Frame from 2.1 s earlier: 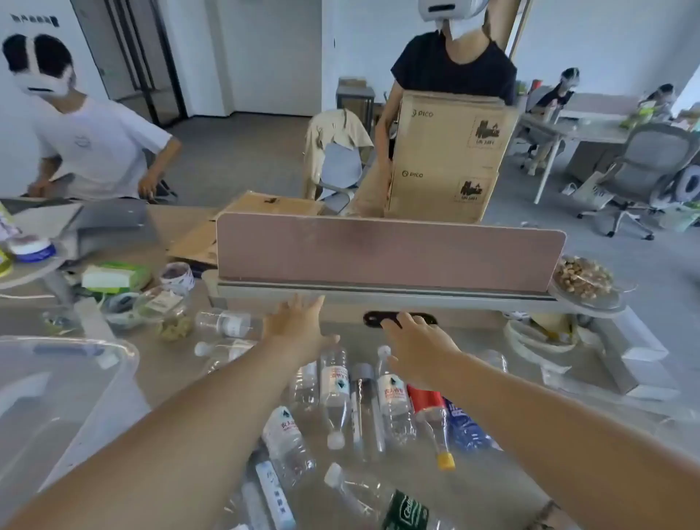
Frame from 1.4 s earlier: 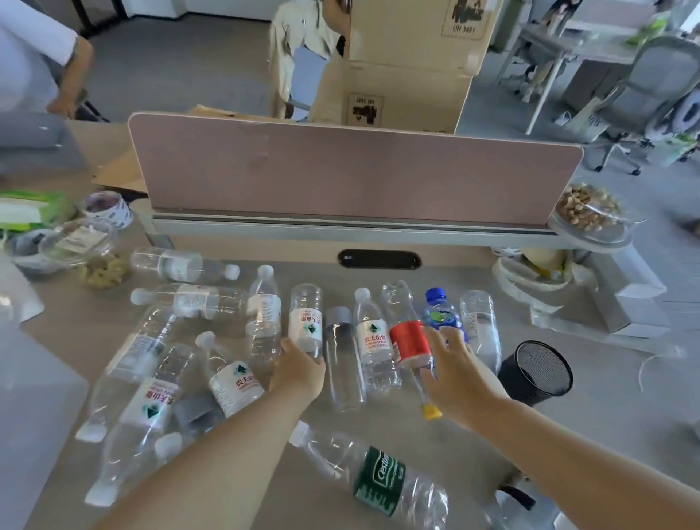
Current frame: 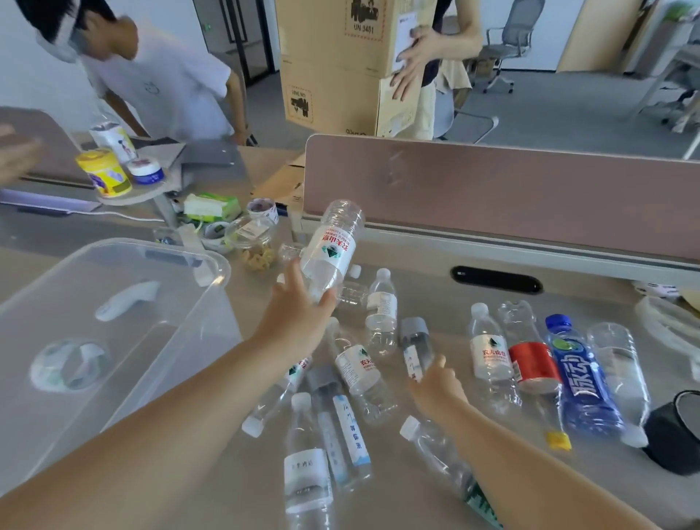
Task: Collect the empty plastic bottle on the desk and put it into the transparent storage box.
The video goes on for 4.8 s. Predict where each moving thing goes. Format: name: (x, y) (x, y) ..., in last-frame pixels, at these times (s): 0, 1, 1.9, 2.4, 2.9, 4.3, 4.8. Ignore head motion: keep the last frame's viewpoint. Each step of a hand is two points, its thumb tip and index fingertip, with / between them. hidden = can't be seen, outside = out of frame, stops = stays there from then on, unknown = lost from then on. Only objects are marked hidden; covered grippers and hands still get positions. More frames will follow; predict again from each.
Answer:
clear water bottle with red-white label: (329, 254) (80, 322) (54, 386) (104, 370) stops
slim clear bottle with grey cap: (418, 355) (114, 306) (165, 367) hidden hidden hidden hidden
clear bottle with green label: (465, 481) (465, 481) (465, 481) (468, 474) (472, 468) (444, 362) (267, 237)
slim grey-capped bottle with white strip label: (339, 424) (339, 424) (339, 424) (339, 424) (339, 424) (335, 363) (122, 253)
left hand: (333, 285)/(305, 256) (79, 349)/(60, 331) (72, 314)/(70, 302) (223, 262)/(230, 235) (378, 385)/(372, 361) (354, 396)/(328, 346) (137, 285)/(106, 224)
right hand: (412, 379)/(441, 361) (98, 335)/(147, 286) (150, 343)/(181, 328) (283, 297)/(287, 290) (490, 504)/(497, 456) (424, 385)/(454, 365) (224, 257)/(266, 261)

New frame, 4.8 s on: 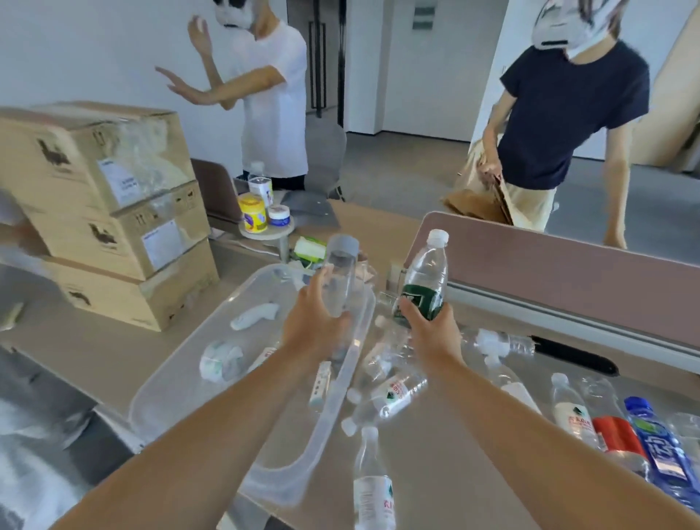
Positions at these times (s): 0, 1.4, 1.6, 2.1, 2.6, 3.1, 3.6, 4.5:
clear bottle with green label: (422, 290) (298, 354) stops
slim grey-capped bottle with white strip label: (337, 286) hidden hidden (329, 378) stops
clear water bottle with red-white label: (514, 389) (514, 389) (514, 389) (514, 389) (514, 389) (523, 380) (494, 308) (339, 299)
clear water bottle with red-white label: (390, 397) (390, 397) (390, 397) (399, 381) (462, 366) (443, 324) (407, 279) (271, 353)
left hand: (351, 310)/(329, 266) (283, 300)/(276, 280) (346, 294)/(343, 273) (423, 382)/(402, 360) (478, 385)/(456, 368) (462, 345)/(440, 322) (431, 288)/(398, 262) (293, 336)/(260, 320)
right hand: (404, 300)/(422, 307) (358, 318)/(373, 305) (439, 354)/(448, 343) (544, 431)/(551, 417) (553, 402)/(555, 391) (500, 400)/(499, 384) (479, 328)/(478, 300) (324, 327)/(328, 295)

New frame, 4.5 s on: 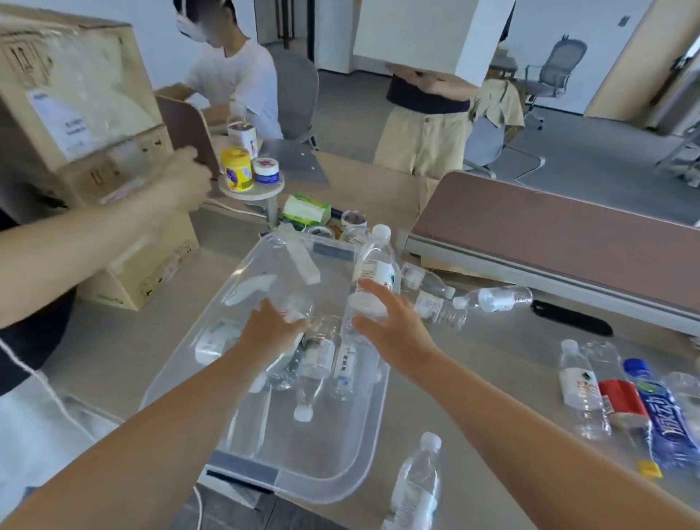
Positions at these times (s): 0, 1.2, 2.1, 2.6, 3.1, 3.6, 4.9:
clear water bottle with white label: hidden hidden (403, 333) (408, 351) (434, 285) (359, 285) hidden
clear water bottle with red-white label: (415, 497) (415, 497) (432, 404) (382, 357) (306, 341) hidden hidden
left hand: (309, 319)/(265, 300) (474, 325)/(451, 303) (453, 383)/(415, 342) (406, 327)/(358, 294) (335, 336)/(297, 299) (310, 294)/(277, 265) (455, 296)/(454, 279)
right hand: (356, 314)/(357, 275) (490, 339)/(480, 327) (424, 326)/(410, 313) (399, 361)/(394, 354) (431, 294)/(432, 246) (346, 288)/(374, 259) (510, 316)/(502, 304)

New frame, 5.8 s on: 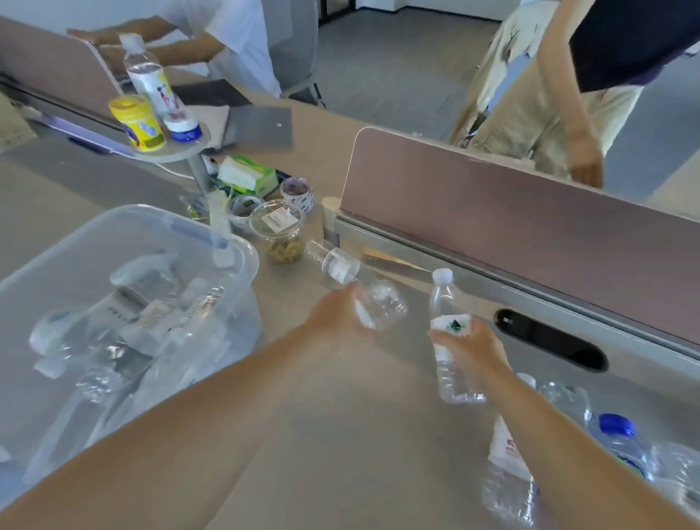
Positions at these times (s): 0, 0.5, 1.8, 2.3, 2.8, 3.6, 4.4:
clear water bottle with white label: (339, 266) (339, 266) (339, 266) (339, 266) (339, 266) (347, 302) (47, 346)
clear water bottle with white label: (370, 307) (156, 197) hidden hidden hidden hidden hidden
clear water bottle with red-white label: (453, 337) (254, 262) hidden hidden hidden hidden hidden
clear water bottle with red-white label: (512, 450) (512, 450) (512, 450) (512, 450) (465, 381) (428, 349) (76, 254)
left hand: (380, 336)/(367, 296) (159, 189)/(128, 177) (129, 252)/(132, 224) (411, 321)/(414, 295) (377, 320)/(393, 296) (347, 323)/(346, 287) (85, 361)/(49, 310)
right hand: (430, 332)/(446, 331) (240, 235)/(249, 248) (202, 311)/(231, 310) (513, 405)/(519, 402) (451, 390)/(473, 377) (416, 346)/(432, 345) (71, 269)/(123, 249)

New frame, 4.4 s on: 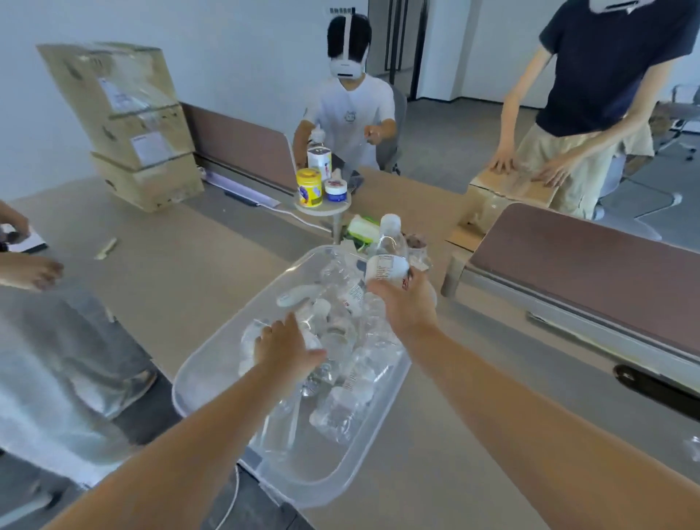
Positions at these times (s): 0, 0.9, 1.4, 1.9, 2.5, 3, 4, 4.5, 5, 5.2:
cola bottle with red label and yellow cap: outside outside outside outside (680, 432) (617, 327) (281, 362) (263, 406) stops
blue drink bottle: outside outside outside outside outside outside (362, 344) (374, 358) stops
left hand: (328, 351)/(296, 312) (655, 407)/(640, 352) outside outside outside/(679, 423) (626, 361)/(602, 318) (289, 308)/(283, 295) (486, 282)/(491, 262) outside outside
right hand: (370, 280)/(387, 272) outside outside outside outside (676, 441)/outside (354, 325)/(388, 299) (552, 378)/(559, 365) outside outside

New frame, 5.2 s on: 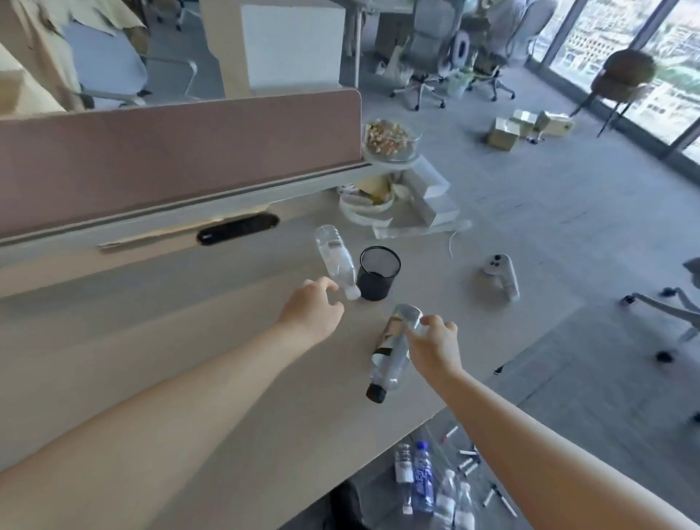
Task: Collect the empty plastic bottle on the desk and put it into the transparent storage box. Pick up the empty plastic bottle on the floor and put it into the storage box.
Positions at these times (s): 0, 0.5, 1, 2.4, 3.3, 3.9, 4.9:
clear bottle with pale label and white cap: (337, 260) (337, 260) (321, 237) outside hidden hidden hidden
grey clear bottle with black cap: (393, 351) (396, 322) (426, 298) outside outside hidden hidden
left hand: (337, 300)/(335, 286) (334, 268)/(312, 259) (335, 243)/(311, 247) outside (97, 311)/(90, 274) (441, 341)/(432, 323) (426, 489)/(414, 488)
right hand: (414, 326)/(418, 319) (392, 304)/(420, 295) (416, 278)/(437, 273) outside (245, 349)/(270, 308) (522, 417)/(528, 407) outside

